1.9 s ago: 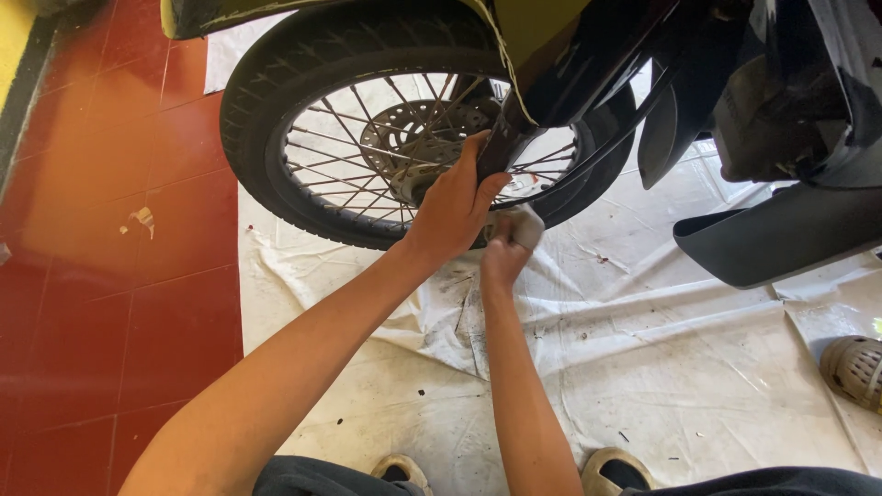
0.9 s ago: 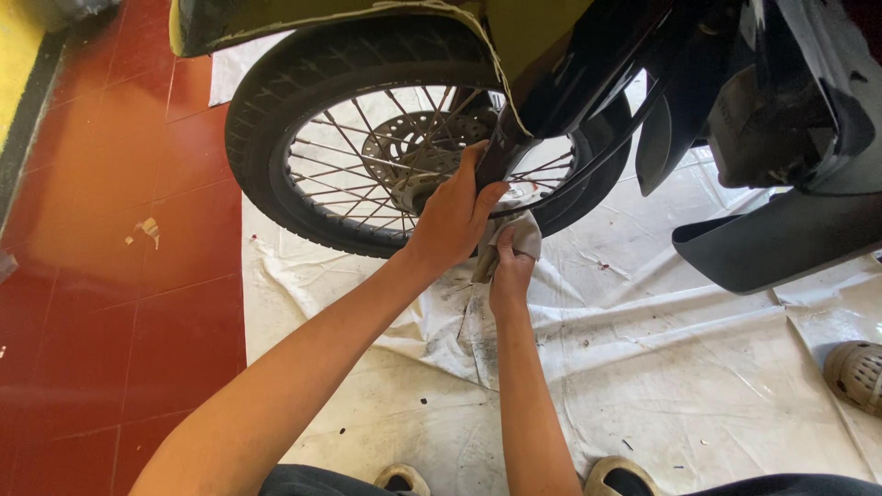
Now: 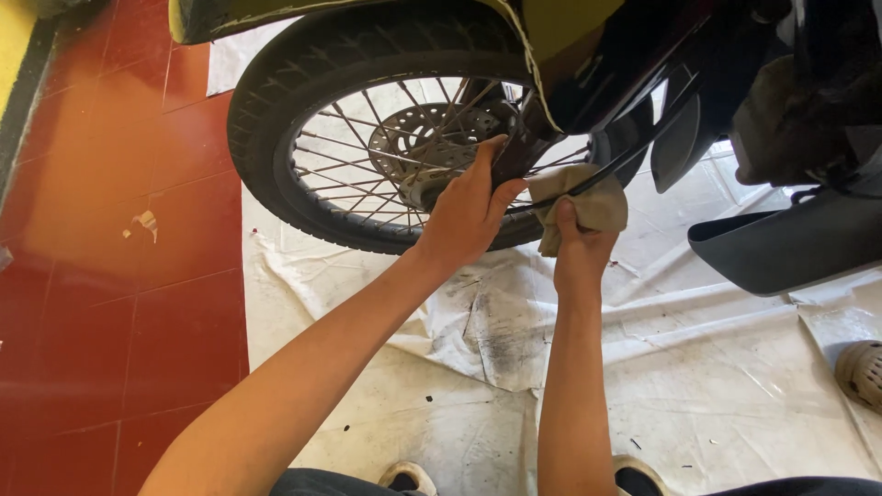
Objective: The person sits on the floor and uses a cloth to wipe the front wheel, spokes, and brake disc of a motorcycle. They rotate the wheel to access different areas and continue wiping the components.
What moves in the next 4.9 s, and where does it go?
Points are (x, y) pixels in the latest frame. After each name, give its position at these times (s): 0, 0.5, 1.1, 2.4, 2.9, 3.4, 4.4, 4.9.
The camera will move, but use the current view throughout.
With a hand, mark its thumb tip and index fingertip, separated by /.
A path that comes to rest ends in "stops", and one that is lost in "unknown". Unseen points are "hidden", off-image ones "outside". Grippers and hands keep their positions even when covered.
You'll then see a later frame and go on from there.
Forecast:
beige cleaning cloth: (579, 204) (640, 170) (521, 233) (557, 215) (544, 239) (518, 233) (527, 242) (615, 190)
right hand: (565, 204)/(572, 196) (632, 174)/(646, 154) (498, 248)/(507, 219) (570, 208)/(562, 202) (542, 228)/(549, 222) (526, 218)/(522, 212) (535, 225)/(526, 219) (629, 194)/(632, 182)

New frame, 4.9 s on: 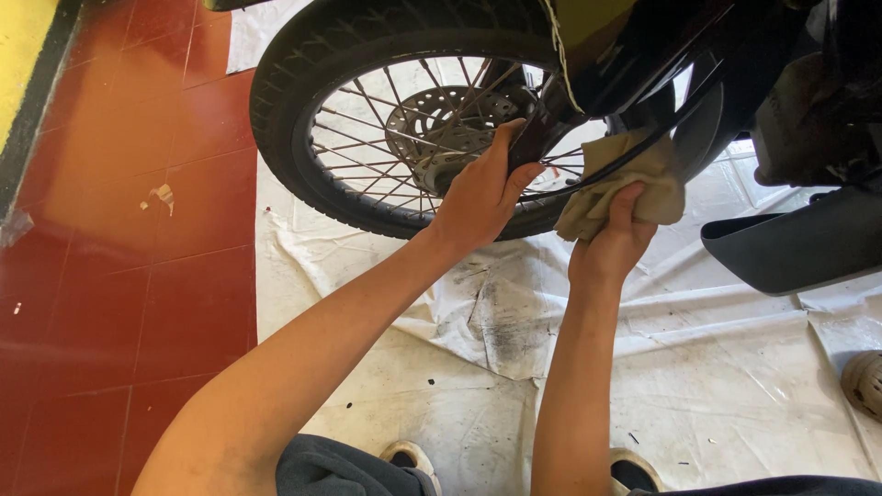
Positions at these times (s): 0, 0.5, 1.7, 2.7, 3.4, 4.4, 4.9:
beige cleaning cloth: (624, 182) (576, 202) (571, 192) (636, 164) (600, 197) (733, 117) (608, 198)
left hand: (540, 162)/(528, 122) (541, 162)/(532, 123) (535, 160)/(524, 119) (537, 158)/(525, 118) (543, 156)/(525, 124) (524, 176)/(517, 135) (540, 166)/(533, 127)
right hand: (637, 186)/(641, 175) (602, 189)/(601, 175) (581, 184)/(591, 163) (628, 161)/(628, 155) (587, 190)/(618, 179) (704, 97)/(737, 81) (591, 178)/(624, 181)

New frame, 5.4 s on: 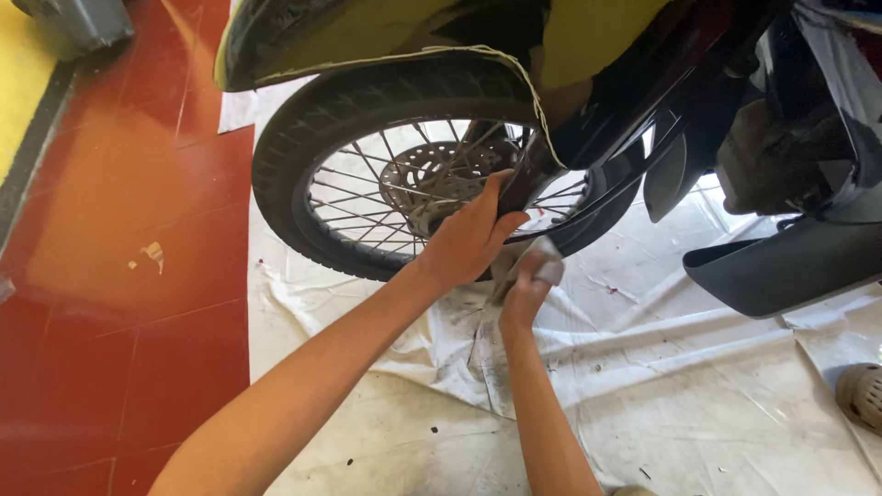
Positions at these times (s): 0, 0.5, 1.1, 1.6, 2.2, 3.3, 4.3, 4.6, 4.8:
beige cleaning cloth: (528, 262) (536, 241) (538, 244) (519, 249) (555, 253) (555, 235) (522, 259) (518, 255) (530, 249)
right hand: (542, 250)/(541, 248) (519, 236)/(539, 222) (521, 236)/(543, 226) (520, 239)/(510, 244) (562, 234)/(545, 232) (539, 221)/(573, 217) (507, 249)/(519, 237) (501, 248)/(514, 232) (508, 242)/(525, 224)

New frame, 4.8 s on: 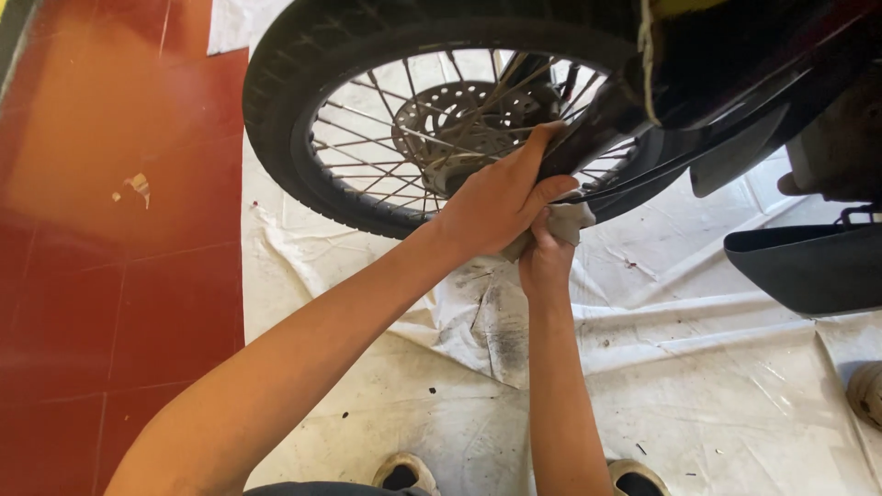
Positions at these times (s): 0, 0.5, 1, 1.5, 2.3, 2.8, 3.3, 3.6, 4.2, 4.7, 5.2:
beige cleaning cloth: (558, 222) (552, 220) (546, 215) (542, 217) (593, 198) (538, 242) (553, 209) (552, 209) (564, 221) (476, 260) (474, 257)
left hand: (571, 178)/(560, 122) (567, 177)/(556, 116) (576, 167)/(553, 115) (572, 163)/(547, 116) (554, 161)/(541, 116) (555, 159)/(538, 117) (558, 160)/(539, 113) (562, 163)/(543, 112) (561, 162)/(542, 111) (564, 164)/(549, 113) (562, 163)/(557, 117)
right hand: (535, 212)/(556, 194) (534, 206)/(542, 194) (536, 204)/(547, 188) (535, 204)/(537, 190) (582, 182)/(603, 187) (544, 232)/(567, 237) (530, 193)/(554, 189) (533, 198)/(546, 194) (559, 199)/(579, 202) (482, 230)/(481, 228) (485, 221)/(512, 228)

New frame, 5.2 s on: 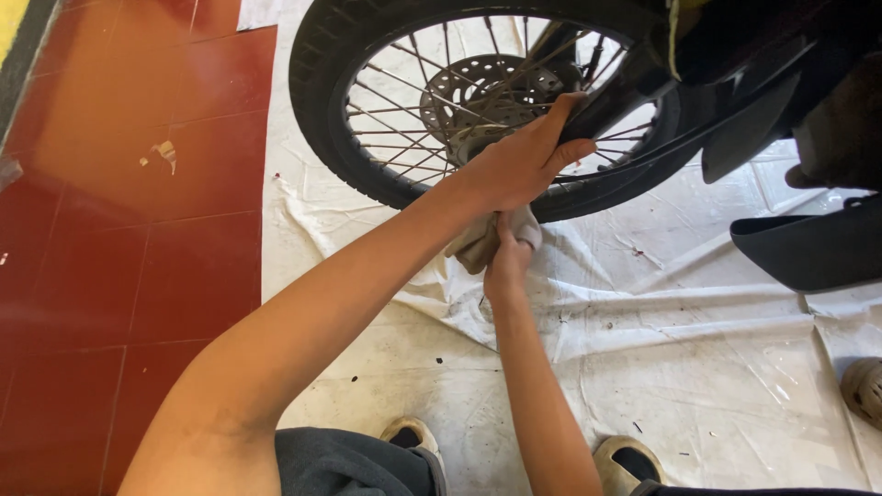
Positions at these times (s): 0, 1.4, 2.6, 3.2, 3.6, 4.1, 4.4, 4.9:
beige cleaning cloth: (493, 237) (469, 228) (445, 179) (483, 155) (478, 146) (482, 212) (451, 185) (458, 177)
left hand: (591, 138)/(587, 98) (475, 153)/(472, 207) (454, 131)/(446, 142) (512, 189)/(504, 195) (507, 185)/(507, 176) (491, 186)/(484, 171) (450, 178)/(443, 182) (468, 176)/(470, 191)
right hand: (508, 201)/(531, 212) (480, 236)/(486, 203) (524, 111)/(541, 115) (520, 118)/(531, 126) (514, 116)/(531, 127) (503, 128)/(533, 130) (501, 116)/(537, 126) (495, 113)/(522, 120)

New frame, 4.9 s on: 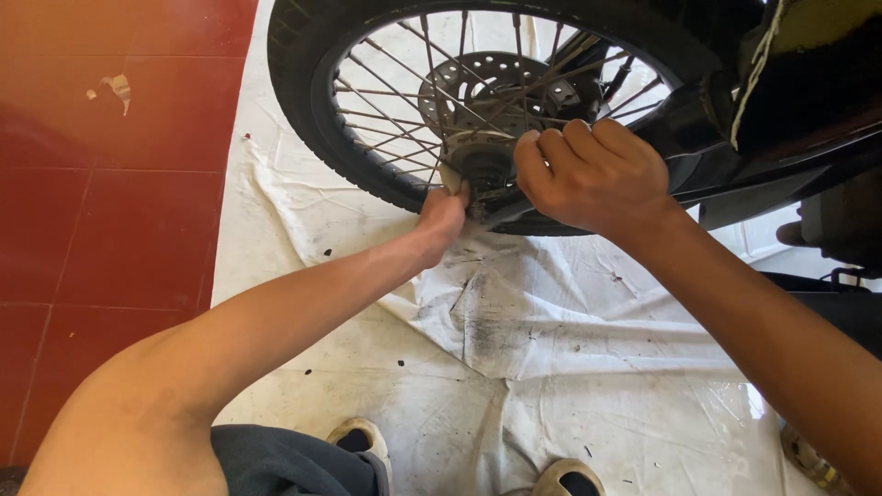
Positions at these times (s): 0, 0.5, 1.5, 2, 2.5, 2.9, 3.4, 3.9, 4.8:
beige cleaning cloth: (453, 183) (499, 236) (462, 202) (500, 160) (499, 138) (481, 209) (490, 170) (445, 166) (459, 218)
left hand: (466, 185)/(463, 199) (519, 173)/(498, 189) (458, 146)/(456, 171) (521, 198)/(501, 199) (511, 195)/(515, 171) (502, 169)/(507, 170) (466, 176)/(469, 160) (463, 177)/(470, 188) (463, 179)/(461, 193)
right hand: (521, 133)/(547, 145) (522, 133)/(551, 149) (525, 137)/(558, 152) (529, 135)/(562, 145) (529, 133)/(555, 148) (536, 134)/(554, 149) (523, 145)/(559, 159) (526, 147)/(549, 155) (525, 152)/(543, 157)

